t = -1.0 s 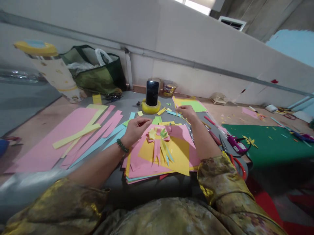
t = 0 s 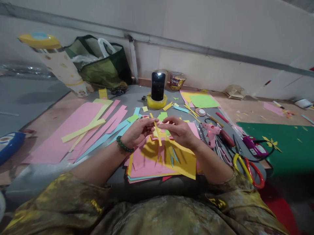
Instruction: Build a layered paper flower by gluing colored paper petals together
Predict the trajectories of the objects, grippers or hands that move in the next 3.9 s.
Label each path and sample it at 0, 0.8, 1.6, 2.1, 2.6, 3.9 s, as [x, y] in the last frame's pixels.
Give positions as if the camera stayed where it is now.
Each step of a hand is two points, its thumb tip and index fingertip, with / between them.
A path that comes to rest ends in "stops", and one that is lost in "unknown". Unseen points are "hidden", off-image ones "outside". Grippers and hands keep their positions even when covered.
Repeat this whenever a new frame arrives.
thin yellow paper strips: [157, 129] [159, 123] [162, 126] [162, 128] stops
left hand: [158, 120]/[158, 121] [161, 120]/[159, 119] [168, 128]/[161, 129] [167, 128]/[161, 131] [170, 129]/[161, 137] [170, 128]/[166, 135]
right hand: [167, 127]/[155, 130] [161, 127]/[159, 131] [157, 129]/[162, 133] [161, 123]/[163, 127] [162, 122]/[165, 130] [167, 123]/[170, 127]

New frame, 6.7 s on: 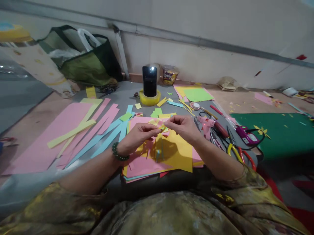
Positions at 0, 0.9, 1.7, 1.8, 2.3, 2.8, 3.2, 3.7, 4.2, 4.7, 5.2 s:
pink hot glue gun: [206, 125] [206, 125] [206, 125] [206, 125] [222, 123] [200, 150] [196, 149] [196, 149] [196, 148] [196, 148] [212, 138]
thin yellow paper strips: [162, 126] [173, 146] [170, 146] [170, 146] stops
left hand: [166, 131]/[163, 133] [172, 148]/[170, 146] [168, 148]/[169, 147] stops
right hand: [162, 123]/[167, 129] [174, 141]/[177, 148] [207, 134]/[210, 139] [205, 132]/[211, 134] [213, 129]/[212, 132] [197, 159]/[204, 167] [195, 158]/[204, 167] [195, 158]/[203, 167] [194, 156]/[201, 166] [195, 156]/[208, 166] [205, 145]/[203, 144]

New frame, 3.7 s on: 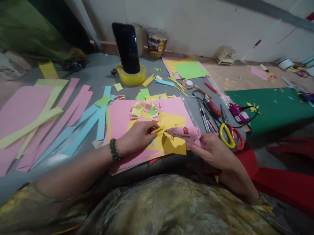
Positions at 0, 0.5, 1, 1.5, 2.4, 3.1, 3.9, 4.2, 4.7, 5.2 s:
pink hot glue gun: [187, 133] [188, 133] [187, 133] [206, 120] [202, 109] stops
thin yellow paper strips: [158, 130] [158, 130] [158, 130] [157, 130] [153, 124] [125, 101] [151, 117] [152, 120] [152, 123] [151, 123]
yellow paper sheet: [171, 135] [171, 135] [171, 135] [171, 135] [163, 142] [160, 147] stops
left hand: [156, 132]/[159, 133] [156, 133]/[159, 133] [156, 133]/[159, 133] [156, 133]/[158, 133] [162, 131]/[157, 125] [144, 104]/[135, 108] [155, 118]/[149, 119] [157, 125]/[150, 125] [156, 125]/[149, 123] [156, 127]/[151, 122]
right hand: [186, 142]/[195, 151] [185, 141]/[192, 149] [186, 141]/[200, 150] [198, 128]/[195, 127] [175, 144]/[175, 139] [152, 135]/[146, 129] [151, 119]/[155, 128] [152, 123]/[158, 132] [152, 124]/[157, 133] [151, 125]/[158, 133]

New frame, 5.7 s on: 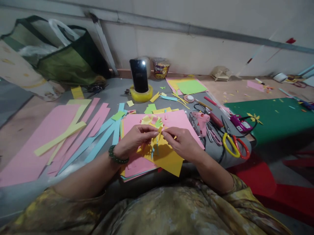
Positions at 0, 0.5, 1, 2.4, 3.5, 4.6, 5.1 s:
left hand: [164, 134]/[159, 134] [165, 136]/[159, 137] [166, 136]/[158, 137] [164, 135]/[159, 136] [165, 134]/[159, 137] [166, 136]/[159, 139] [166, 137]/[159, 140]
right hand: [163, 133]/[162, 141] [163, 132]/[160, 134] [162, 132]/[160, 135] [161, 132]/[159, 134] [161, 133]/[161, 134] [162, 128]/[164, 133] [163, 124]/[164, 136]

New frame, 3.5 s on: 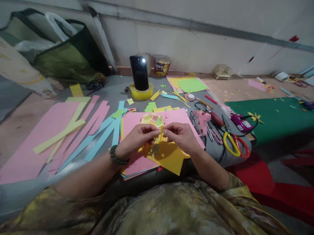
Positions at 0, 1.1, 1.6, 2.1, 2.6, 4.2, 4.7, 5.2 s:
pink hot glue gun: [203, 119] [203, 119] [203, 119] [203, 119] [203, 119] [209, 108] [175, 113] [170, 113]
thin yellow paper strips: [161, 133] [161, 135] [161, 134] [163, 127] [155, 133] [148, 143] [146, 142] [150, 145]
left hand: [166, 133]/[159, 136] [167, 135]/[160, 138] [167, 135]/[159, 139] [163, 126]/[161, 123] [163, 135]/[160, 122] [144, 144]/[156, 140] [142, 144]/[155, 140] [143, 148]/[159, 143]
right hand: [161, 132]/[161, 133] [163, 126]/[165, 132] [164, 123]/[165, 134] [169, 123]/[168, 128] [163, 145]/[158, 145] [196, 112]/[190, 108] [166, 120]/[160, 116] [162, 119]/[157, 114]

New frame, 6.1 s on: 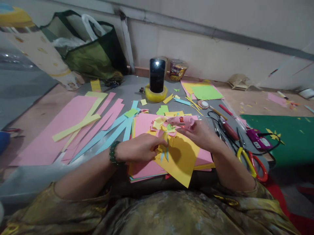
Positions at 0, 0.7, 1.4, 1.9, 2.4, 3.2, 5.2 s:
pink hot glue gun: [183, 121] [176, 124] [177, 123] [176, 123] [178, 122] hidden [181, 121]

